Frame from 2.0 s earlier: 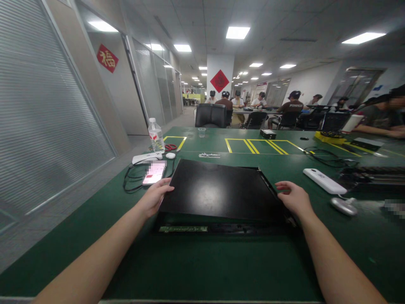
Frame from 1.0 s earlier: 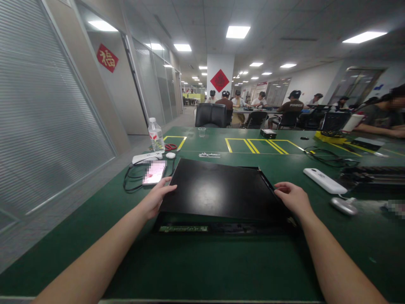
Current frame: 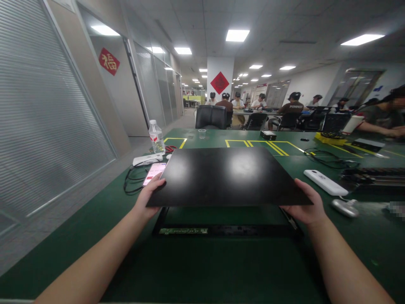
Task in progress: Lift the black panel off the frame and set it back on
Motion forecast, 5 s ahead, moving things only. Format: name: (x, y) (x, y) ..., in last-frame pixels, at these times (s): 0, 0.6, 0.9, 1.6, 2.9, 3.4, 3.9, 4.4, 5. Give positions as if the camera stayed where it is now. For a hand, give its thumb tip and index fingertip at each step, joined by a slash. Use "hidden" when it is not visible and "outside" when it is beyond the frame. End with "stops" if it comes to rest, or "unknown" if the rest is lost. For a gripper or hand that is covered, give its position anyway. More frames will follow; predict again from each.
black flat panel: (227, 176) (254, 168) (266, 169) (302, 174) hidden (252, 165) (229, 176) (216, 180) (211, 183)
left hand: (168, 181)/(170, 170) (169, 179)/(169, 175) (177, 185)/(175, 181) (183, 193)/(182, 189) (183, 194)/(182, 191) (174, 185)/(172, 181) (162, 177)/(169, 175) (160, 179)/(163, 172) (159, 179)/(161, 171)
right hand: (291, 180)/(281, 184) (298, 184)/(295, 179) unknown

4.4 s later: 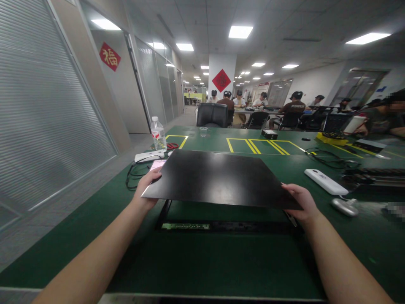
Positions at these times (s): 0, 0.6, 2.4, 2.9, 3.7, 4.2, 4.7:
black flat panel: (218, 177) (213, 180) (222, 187) stops
left hand: (163, 175)/(166, 168) (162, 175)/(164, 167) (176, 185)/(174, 178) (176, 184)/(175, 178) (178, 183)/(178, 175) stops

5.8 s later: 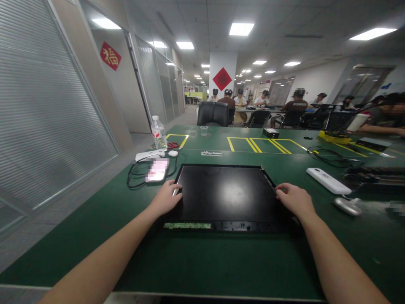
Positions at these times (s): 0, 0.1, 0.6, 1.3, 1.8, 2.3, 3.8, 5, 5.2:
black flat panel: (225, 192) (225, 192) (225, 192) (225, 190) (223, 187) (222, 186) (223, 184) (228, 175) (229, 176)
left hand: (181, 194)/(182, 188) (182, 194)/(181, 185) (173, 194)/(170, 195) (170, 189)/(166, 193) (176, 185)/(169, 183) (176, 182)/(172, 180) (178, 179)/(179, 173) (171, 179)/(176, 164) (166, 177)/(173, 165)
right hand: (279, 191)/(276, 191) (279, 191)/(276, 191) (282, 189)/(279, 188) (284, 198)/(277, 191) (285, 199)/(275, 192) (284, 198)/(275, 193) (283, 198)/(274, 193) (288, 180)/(282, 174) (291, 182)/(283, 180)

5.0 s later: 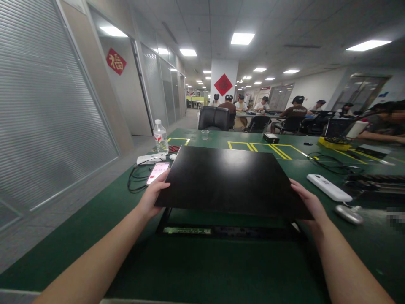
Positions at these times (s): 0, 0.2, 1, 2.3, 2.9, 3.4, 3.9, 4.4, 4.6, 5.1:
black flat panel: (229, 180) (230, 181) (283, 174) (307, 181) (304, 179) (277, 174) (238, 183) (219, 184) stops
left hand: (172, 184)/(178, 168) (168, 181)/(175, 169) (172, 193)/(165, 197) (173, 197)/(169, 202) (173, 196)/(169, 201) (174, 192)/(168, 198) (169, 178)/(177, 178) (166, 181)/(173, 172) (167, 183)/(173, 175) (167, 184)/(171, 177)
right hand: (288, 186)/(282, 180) (291, 188)/(283, 186) (305, 188)/(314, 189) (312, 194)/(328, 198) (307, 192)/(322, 195) (302, 188)/(308, 185) (296, 192)/(289, 177) (277, 197)/(268, 189) (276, 194)/(272, 191) (280, 193)/(279, 189)

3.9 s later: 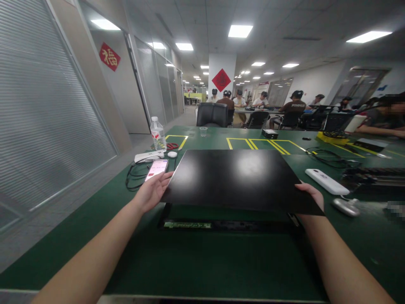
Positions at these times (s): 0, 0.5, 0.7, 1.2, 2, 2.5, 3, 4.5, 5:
black flat panel: (237, 178) (218, 180) (216, 181) (216, 182) (223, 187) (224, 188) stops
left hand: (167, 175)/(175, 174) (163, 178)/(171, 169) (164, 180)/(171, 172) (165, 181)/(169, 174) (177, 189)/(177, 179) (179, 190)/(180, 182) (180, 192)/(180, 182) (179, 189)/(180, 178) (183, 191)/(180, 187)
right hand: (295, 186)/(288, 172) (276, 191)/(267, 184) (274, 189)/(271, 186) (278, 188)/(277, 183) (286, 182)/(288, 183) (283, 181)/(286, 183) (280, 184)/(280, 186) stops

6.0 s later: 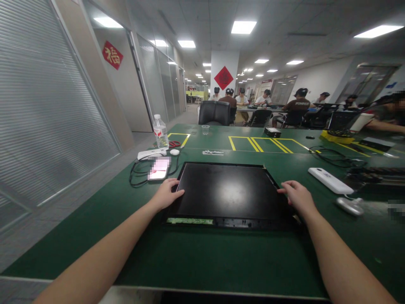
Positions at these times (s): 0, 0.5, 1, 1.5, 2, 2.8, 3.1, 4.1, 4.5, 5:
left hand: (186, 191)/(183, 186) (186, 192)/(183, 185) (178, 188)/(174, 188) (176, 189)/(173, 193) (175, 188)/(174, 194) (179, 183)/(172, 184) (178, 184)/(172, 183) (183, 186)/(176, 176) (182, 185)/(180, 178) (182, 185)/(183, 178)
right hand: (282, 184)/(281, 186) (282, 186)/(281, 187) (281, 187)/(280, 188) (284, 190)/(283, 189) (283, 196)/(280, 192) stops

